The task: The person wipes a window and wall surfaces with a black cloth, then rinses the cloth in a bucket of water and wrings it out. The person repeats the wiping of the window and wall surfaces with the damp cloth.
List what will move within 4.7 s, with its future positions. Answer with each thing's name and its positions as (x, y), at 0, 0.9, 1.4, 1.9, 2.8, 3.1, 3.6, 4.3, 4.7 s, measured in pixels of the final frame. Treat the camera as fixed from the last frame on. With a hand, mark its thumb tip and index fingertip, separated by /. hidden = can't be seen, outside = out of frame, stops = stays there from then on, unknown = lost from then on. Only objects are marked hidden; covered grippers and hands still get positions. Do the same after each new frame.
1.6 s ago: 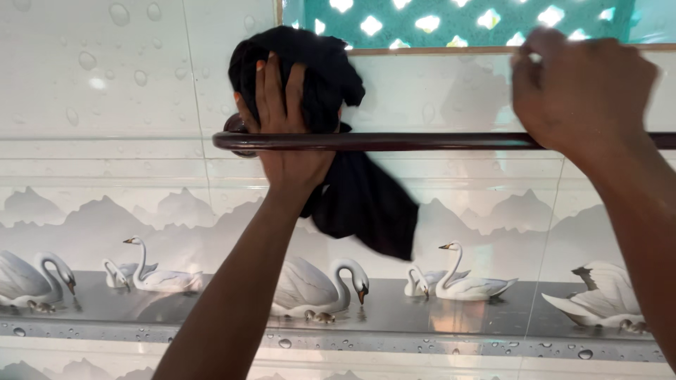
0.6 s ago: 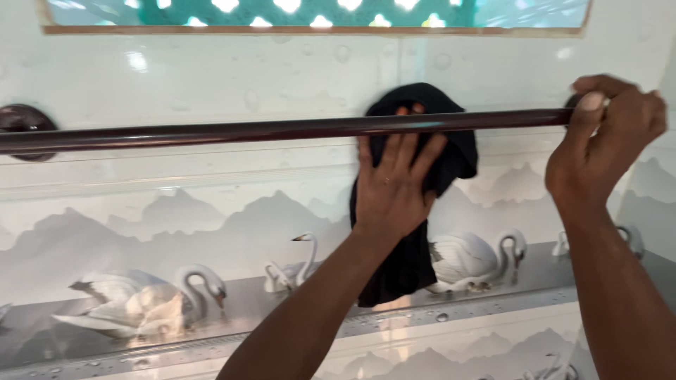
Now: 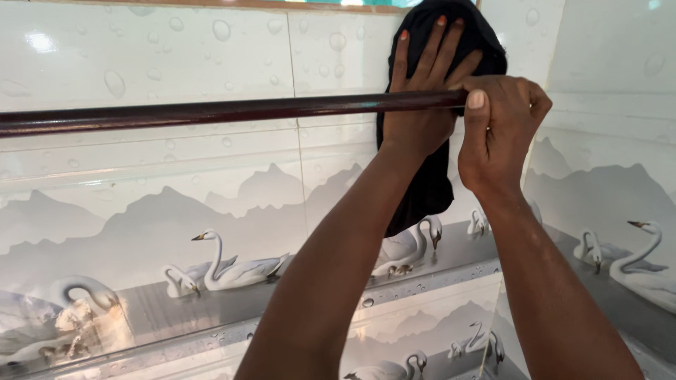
black cloth: (438, 100) (128, 161) (36, 276) outside outside outside outside (133, 164) (371, 140)
left hand: (459, 91)/(475, 53) (135, 170)/(107, 117) (8, 278)/outside outside outside outside outside outside outside
right hand: (477, 92)/(458, 100) (461, 109)/(454, 105) (159, 250)/(143, 217) outside outside outside outside (115, 112)/(79, 94) (372, 113)/(361, 99)

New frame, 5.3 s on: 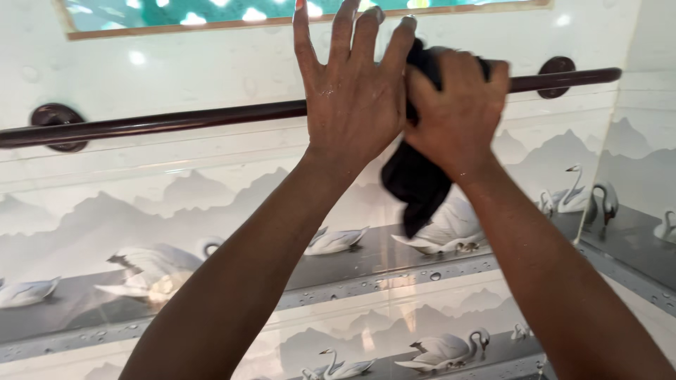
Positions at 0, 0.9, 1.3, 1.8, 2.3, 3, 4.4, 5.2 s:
black cloth: (428, 137) (540, 131) (474, 151) (413, 119) (379, 195) (279, 234) (199, 368) outside
left hand: (401, 62)/(401, 22) (471, 83)/(413, 90) (467, 86)/(413, 91) (466, 90)/(420, 92) (318, 209)/(325, 183) (151, 262)/(64, 205) outside outside
right hand: (408, 94)/(413, 74) (549, 108)/(609, 85) (460, 126)/(486, 91) (373, 112)/(380, 79) (354, 179)/(356, 157) (225, 235)/(202, 225) outside outside

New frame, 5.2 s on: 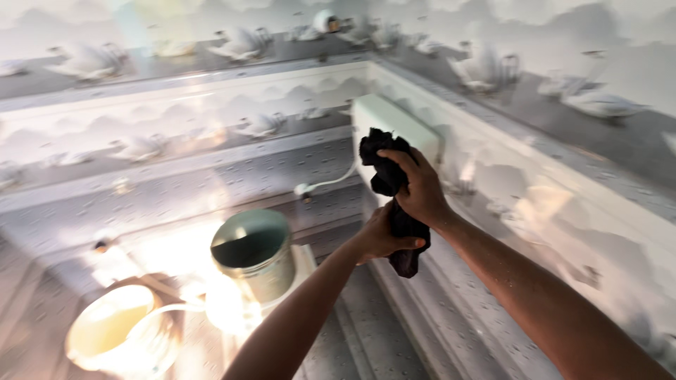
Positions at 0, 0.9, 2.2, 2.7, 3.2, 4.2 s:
black cloth: (395, 195) (213, 187) (241, 217) (243, 229) (245, 232) hidden
left hand: (423, 243)/(404, 205) (199, 193)/(194, 192) (229, 212)/(217, 211) (229, 221)/(217, 219) (207, 230)/(172, 218) outside
right hand: (399, 180)/(382, 152) (255, 166)/(259, 158) (240, 205)/(238, 206) (240, 215)/(235, 213) (206, 226)/(179, 212) outside

